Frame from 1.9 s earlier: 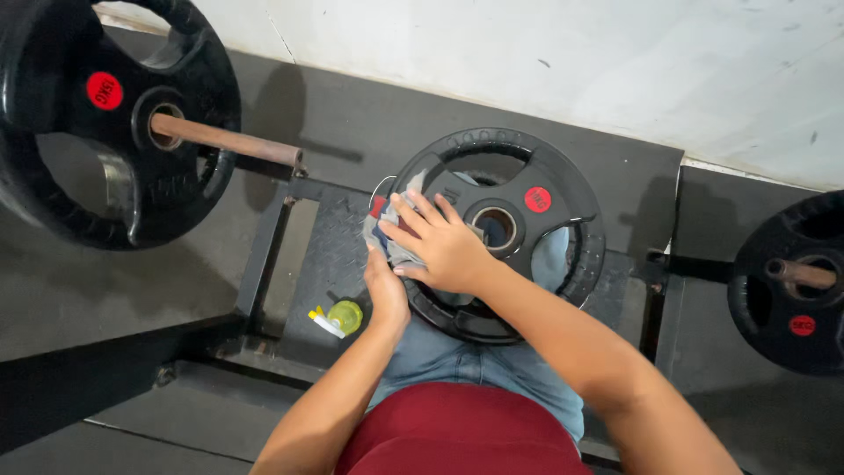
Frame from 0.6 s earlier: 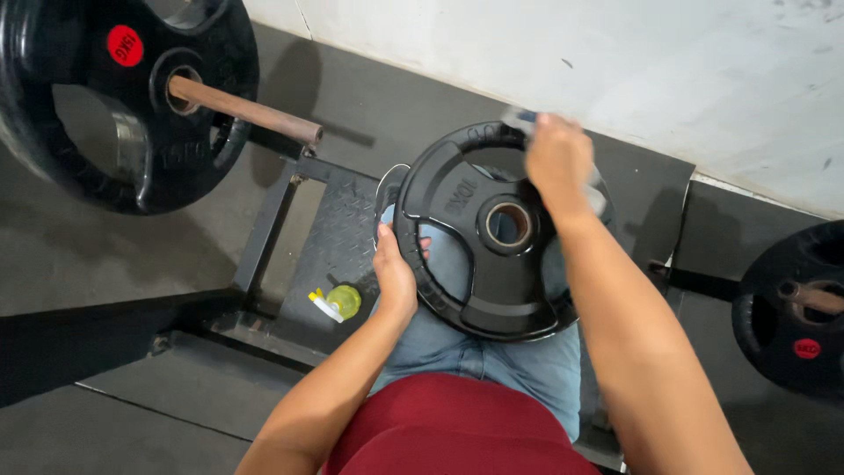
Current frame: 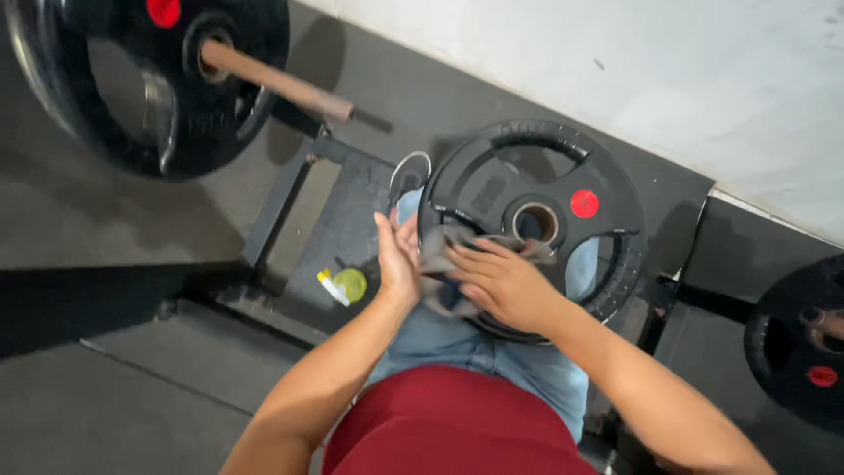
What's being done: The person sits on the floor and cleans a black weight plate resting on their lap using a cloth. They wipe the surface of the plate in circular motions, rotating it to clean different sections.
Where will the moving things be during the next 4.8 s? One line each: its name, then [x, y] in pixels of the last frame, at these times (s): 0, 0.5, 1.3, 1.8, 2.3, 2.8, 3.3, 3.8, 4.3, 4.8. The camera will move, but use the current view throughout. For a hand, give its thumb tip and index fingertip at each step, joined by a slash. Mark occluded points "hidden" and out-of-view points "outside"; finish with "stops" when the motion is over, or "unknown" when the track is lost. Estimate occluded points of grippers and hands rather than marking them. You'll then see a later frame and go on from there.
gray multicolored cleaning cloth: [459, 270] [533, 176] [446, 199] [485, 293] [508, 226] [627, 276] [585, 182] [567, 132] [481, 106] [637, 228]
right hand: [462, 285]/[446, 266] [507, 236]/[539, 153] [413, 227]/[412, 200] [487, 317]/[481, 307] [492, 275]/[486, 235] [607, 309]/[629, 272] [567, 200]/[595, 172] [531, 117]/[563, 117] [490, 131]/[490, 123] [626, 245]/[639, 254]

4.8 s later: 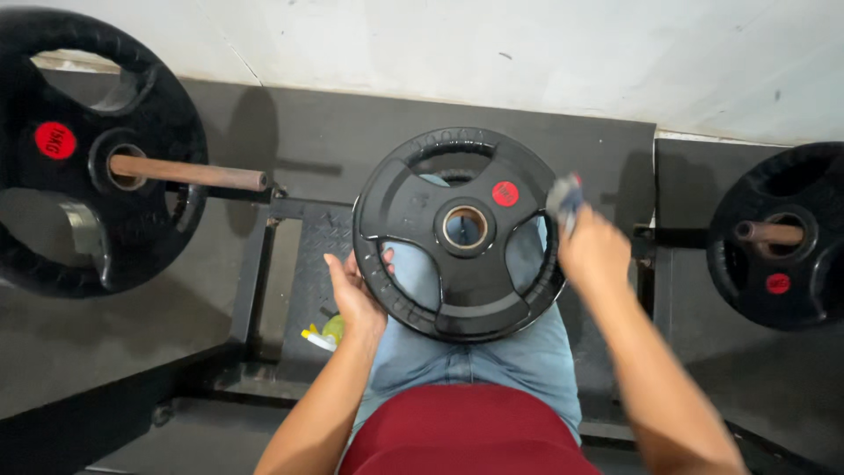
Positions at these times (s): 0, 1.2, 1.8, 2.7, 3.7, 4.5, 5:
gray multicolored cleaning cloth: [567, 202] [542, 296] [512, 143] [423, 229] [597, 214] [397, 165] [542, 171]
left hand: [327, 256]/[366, 242] [329, 257]/[371, 243] [329, 257]/[363, 246] [352, 248]/[377, 244] [345, 251]/[374, 249] [338, 249]/[368, 248] [337, 251]/[367, 247]
right hand: [561, 220]/[578, 225] [574, 365]/[537, 316] [484, 141]/[501, 137] [416, 248]/[404, 219] [613, 239]/[604, 204] [370, 187]/[368, 169] [542, 174]/[561, 155]

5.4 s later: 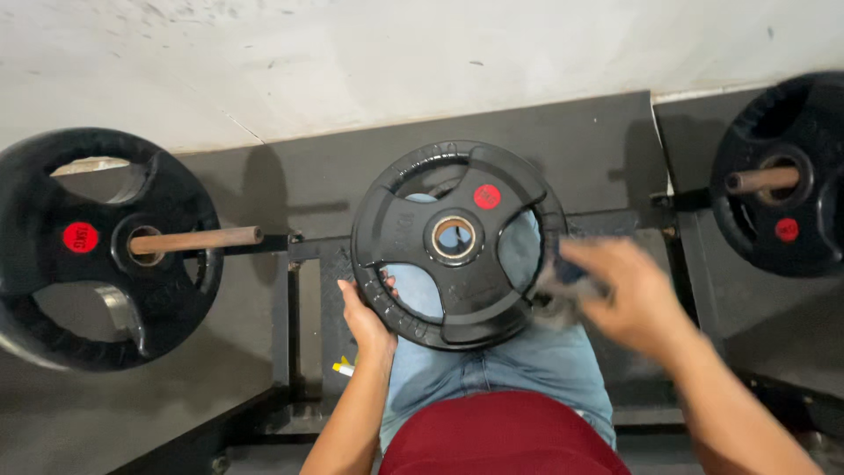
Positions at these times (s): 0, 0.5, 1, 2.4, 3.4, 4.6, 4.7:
gray multicolored cleaning cloth: [564, 282] [534, 299] [466, 150] [423, 264] [447, 282] [495, 317] [565, 238]
left hand: [340, 281]/[368, 276] [339, 281]/[366, 273] [324, 289]/[365, 268] [338, 284]/[358, 268] [339, 194]/[358, 197] [398, 328]/[417, 335] [400, 334]/[417, 341]
right hand: [575, 297]/[563, 256] [545, 346]/[520, 305] [442, 150]/[447, 128] [468, 311]/[408, 290] [473, 328]/[450, 302] [542, 303]/[531, 313] [588, 217]/[602, 236]

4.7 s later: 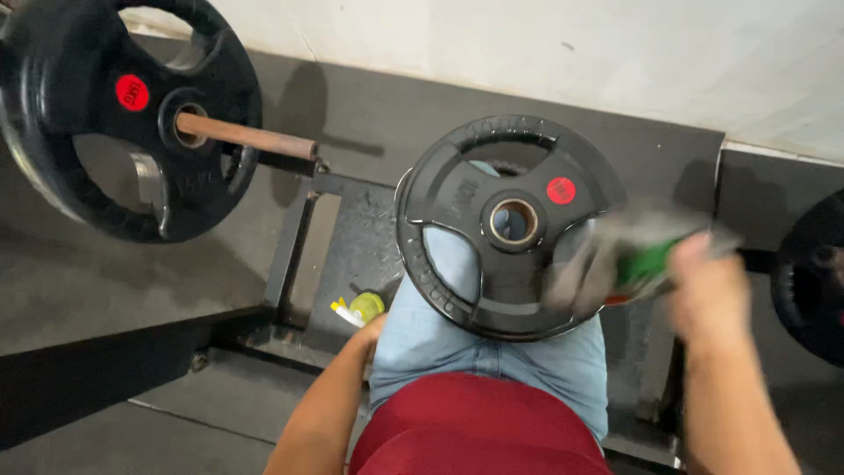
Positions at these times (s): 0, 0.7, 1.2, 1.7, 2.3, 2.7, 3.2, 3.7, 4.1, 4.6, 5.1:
black 10 kg weight plate: [513, 226] [513, 226] [513, 226] [504, 233] [493, 235] [505, 230] [510, 234] [502, 232] stops
gray multicolored cleaning cloth: [630, 260] [514, 312] [610, 135] [410, 287] [442, 167] [445, 296] [485, 142] [604, 299] [660, 171] [580, 266] [652, 135]
left hand: [410, 299]/[423, 310] [397, 336]/[393, 337] [399, 327]/[395, 326] [386, 167]/[408, 162] [395, 98]/[409, 137] [422, 124]/[435, 143] [430, 132]/[436, 163] [427, 132]/[425, 168] [429, 133]/[427, 169] [429, 131]/[426, 167] [428, 133]/[420, 166]
right hand: [669, 246]/[668, 270] [538, 365]/[510, 332] [595, 142]/[619, 131] [441, 328]/[399, 317] [437, 220]/[406, 186] [471, 292]/[439, 274] [522, 160]/[485, 124] [635, 329]/[606, 283] [652, 218]/[634, 159] [588, 327]/[570, 276] [629, 166]/[639, 153]

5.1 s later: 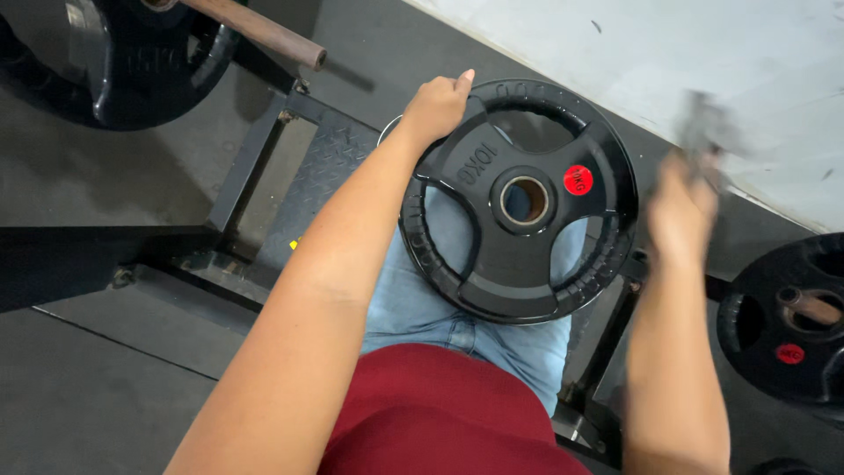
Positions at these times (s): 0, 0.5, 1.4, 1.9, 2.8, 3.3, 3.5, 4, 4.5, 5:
gray multicolored cleaning cloth: [705, 139] [490, 139] [602, 121] [514, 245] [565, 164] [541, 146] [647, 144] [577, 129] [743, 171] [590, 144]
right hand: [672, 165]/[681, 155] [485, 205]/[442, 160] [601, 165]/[591, 135] [515, 317]/[483, 253] [542, 204]/[542, 149] [552, 182]/[532, 129] [675, 137]/[664, 90] [582, 186]/[569, 131] [719, 199]/[726, 192] [612, 182]/[594, 146]

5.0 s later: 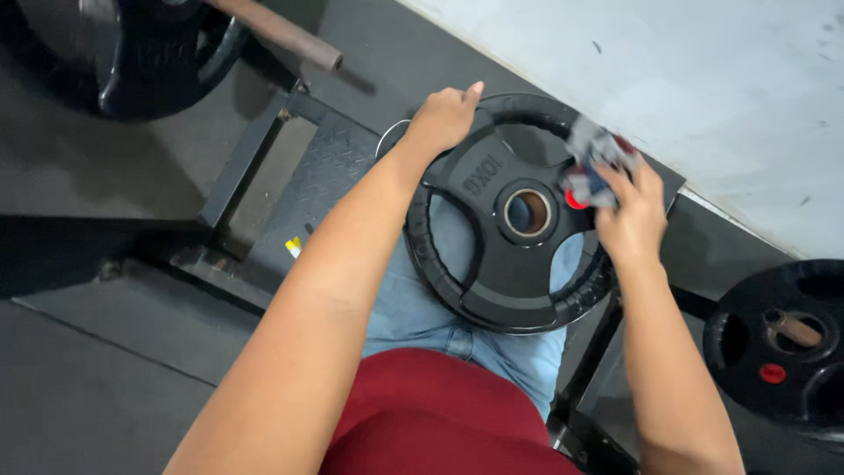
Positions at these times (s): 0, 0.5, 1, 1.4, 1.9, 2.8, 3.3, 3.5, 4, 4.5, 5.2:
gray multicolored cleaning cloth: [597, 162] [587, 137] [734, 125] [628, 153] [664, 146] [561, 173] [529, 99] [554, 82] [476, 124] [505, 256] [593, 159]
left hand: [482, 80]/[468, 116] [481, 82]/[468, 120] [483, 82]/[474, 122] [485, 80]/[467, 121] [484, 72]/[473, 121] [487, 67]/[478, 85] [486, 92]/[488, 93] [487, 90]/[486, 93] [408, 36]/[438, 58] [499, 74]/[482, 74] [492, 93]/[471, 98]
right hand: [616, 201]/[601, 165] [594, 164]/[584, 130] [732, 121]/[748, 112] [601, 166]/[630, 157] [677, 144]/[664, 157] [625, 151]/[594, 172] [533, 116]/[540, 110] [581, 77]/[593, 78] [417, 170]/[431, 110] [534, 276]/[518, 271] [595, 161]/[618, 133]

